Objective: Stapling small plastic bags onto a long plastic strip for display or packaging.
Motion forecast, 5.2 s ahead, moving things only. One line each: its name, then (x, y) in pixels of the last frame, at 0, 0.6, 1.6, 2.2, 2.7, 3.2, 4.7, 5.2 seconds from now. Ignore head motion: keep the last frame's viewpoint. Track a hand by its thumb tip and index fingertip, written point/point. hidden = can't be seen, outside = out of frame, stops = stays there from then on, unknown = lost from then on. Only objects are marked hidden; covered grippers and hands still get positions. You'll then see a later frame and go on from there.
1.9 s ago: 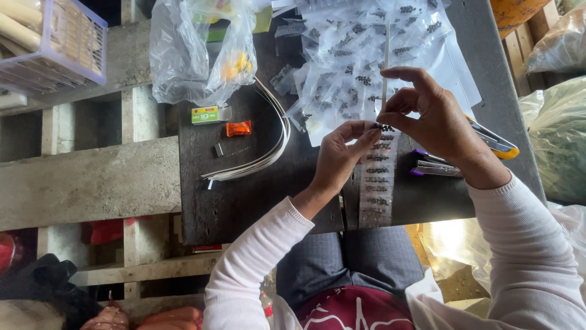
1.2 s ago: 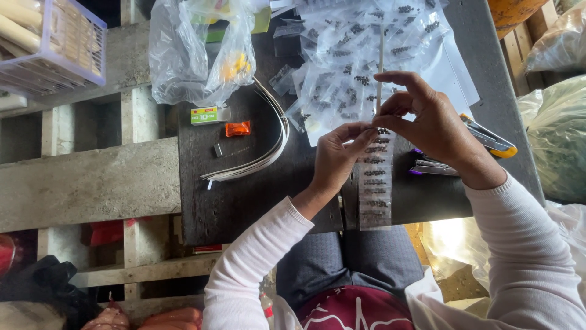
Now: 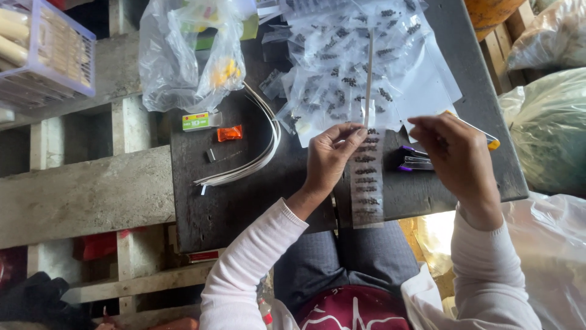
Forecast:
purple metal stapler: (418, 160) (428, 130) (396, 139) (395, 137) (394, 138) (419, 153) (423, 159) (423, 159)
small clear peppercorn packet: hidden hidden hidden hidden hidden hidden (409, 67) (407, 82)
left hand: (362, 135)/(365, 129) (371, 144)/(373, 134) (374, 146)/(376, 133) (373, 146)/(374, 133) (376, 147)/(377, 136) (374, 142)/(377, 139) (379, 137)/(375, 134) (378, 138)/(376, 133)
right hand: (414, 131)/(409, 121) (425, 150)/(420, 114) (382, 151)/(375, 132) (379, 148)/(375, 135) (378, 148)/(383, 138) (403, 170)/(405, 142) (419, 65)/(415, 64) (397, 82)/(399, 77)

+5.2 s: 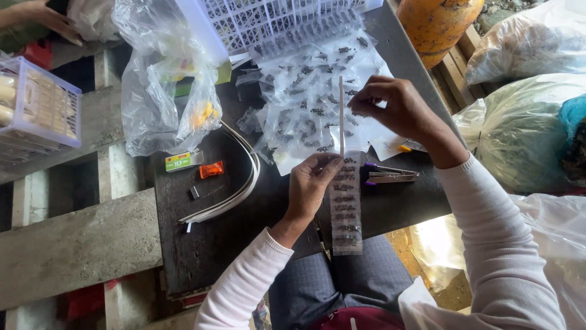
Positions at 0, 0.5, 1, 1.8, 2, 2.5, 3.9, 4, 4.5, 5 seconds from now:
small clear peppercorn packet: (359, 108) (356, 133) (358, 133) (349, 149) (350, 151) (348, 154) (342, 155) stops
right hand: (350, 109)/(352, 105) (348, 129)/(344, 122) (365, 134)/(358, 139) (346, 142)/(344, 138) (346, 146)/(350, 145) (341, 150)/(344, 150) (340, 149)/(342, 150) (340, 149)/(343, 150) (339, 150)/(341, 151) (359, 156)/(353, 144)

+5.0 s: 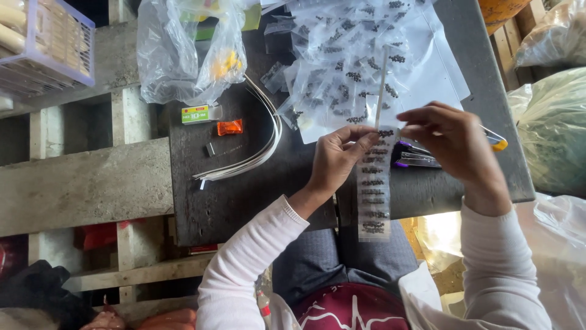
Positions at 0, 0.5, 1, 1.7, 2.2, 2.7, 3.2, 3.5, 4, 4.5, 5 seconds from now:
long strip with stapled peppercorn packets: (375, 173) (376, 180) (376, 180) (374, 176) (374, 177) (376, 177) (375, 179) (375, 180) (374, 184) (377, 187) (377, 182)
purple metal stapler: (419, 157) (419, 157) (419, 157) (419, 157) (424, 157) (430, 135) (410, 141) (408, 140) (399, 141) (399, 140) (425, 150)
left hand: (374, 141)/(377, 133) (383, 138)/(384, 135) (385, 141)/(384, 133) (376, 142)/(377, 135) (377, 142)/(377, 135) (384, 148)/(384, 140) (383, 150)/(384, 136) (381, 148)/(381, 137) (381, 148)/(381, 137) (385, 151)/(386, 140) (388, 146)/(387, 141)
right hand: (403, 134)/(398, 119) (385, 130)/(386, 130) (385, 128)/(385, 128) (421, 149)/(424, 134) (409, 166)/(417, 139) (406, 156)/(407, 117) (385, 158)/(389, 131) (386, 154)/(386, 133) (379, 156)/(385, 131) (384, 155)/(390, 138) (405, 170)/(415, 136)

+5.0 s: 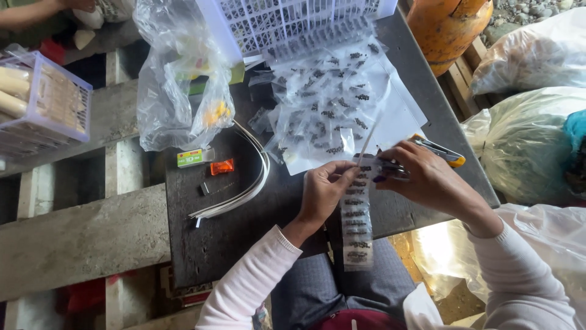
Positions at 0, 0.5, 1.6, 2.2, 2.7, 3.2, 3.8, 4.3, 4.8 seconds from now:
long strip with stapled peppercorn packets: (355, 201) (356, 201) (363, 202) (364, 204) stops
purple metal stapler: (392, 170) (399, 180) stops
small clear peppercorn packet: hidden hidden (376, 136) (368, 148) (363, 156) (366, 159) (376, 166) (372, 166) (370, 166)
left hand: (360, 169)/(359, 165) (361, 169)/(357, 166) (363, 174)/(361, 167) (369, 174)/(367, 166) (368, 174)/(365, 166) (369, 176)/(367, 168) (373, 181)/(371, 174) (368, 175)/(364, 166) (370, 174)/(364, 165)
right hand: (377, 187)/(381, 158) (373, 98)/(368, 84) (362, 140)/(364, 135) (361, 149)/(351, 153) (376, 153)/(353, 152) (383, 131)/(354, 140) (356, 162)/(350, 153) (355, 160)/(352, 156) (357, 160)/(349, 151)

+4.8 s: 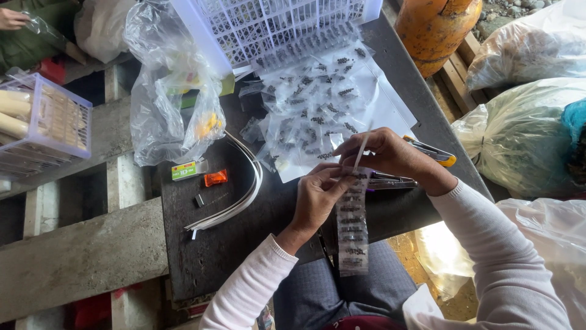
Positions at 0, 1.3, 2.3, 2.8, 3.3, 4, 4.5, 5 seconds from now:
small clear peppercorn packet: (357, 171) (358, 165) (363, 139) (348, 161) (346, 162) (346, 162) (351, 151) (362, 147)
left hand: (358, 179)/(352, 170) (357, 180)/(354, 172) (349, 174)/(345, 168) (340, 173)/(341, 168) (343, 176)/(342, 170) (344, 176)/(344, 172) (341, 174)/(340, 167) (343, 170)/(342, 165)
right hand: (344, 165)/(335, 157) (354, 162)/(355, 163) (364, 134)/(364, 136) (351, 156)/(355, 158) (346, 156)/(343, 156) (344, 156)/(345, 160) (352, 145)/(351, 149) (361, 146)/(364, 152)

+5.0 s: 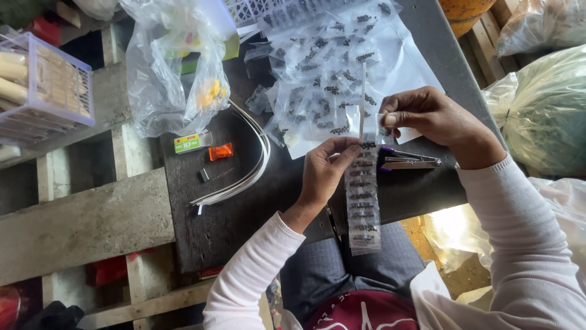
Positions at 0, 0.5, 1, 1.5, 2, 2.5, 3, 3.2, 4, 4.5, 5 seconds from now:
small clear peppercorn packet: (385, 123) (370, 135) (367, 137) (363, 142) (364, 146) (361, 142) (360, 141) (360, 143) (363, 149) (362, 147) (362, 143)
right hand: (384, 122)/(386, 129) (369, 129)/(370, 130) (367, 129)/(368, 130) (362, 135)/(363, 135) (359, 139)/(361, 138) (372, 131)/(371, 137) (375, 126)/(370, 132) (382, 122)/(376, 127) (355, 143)/(357, 143) (353, 139)/(359, 141) (355, 137)/(354, 136)

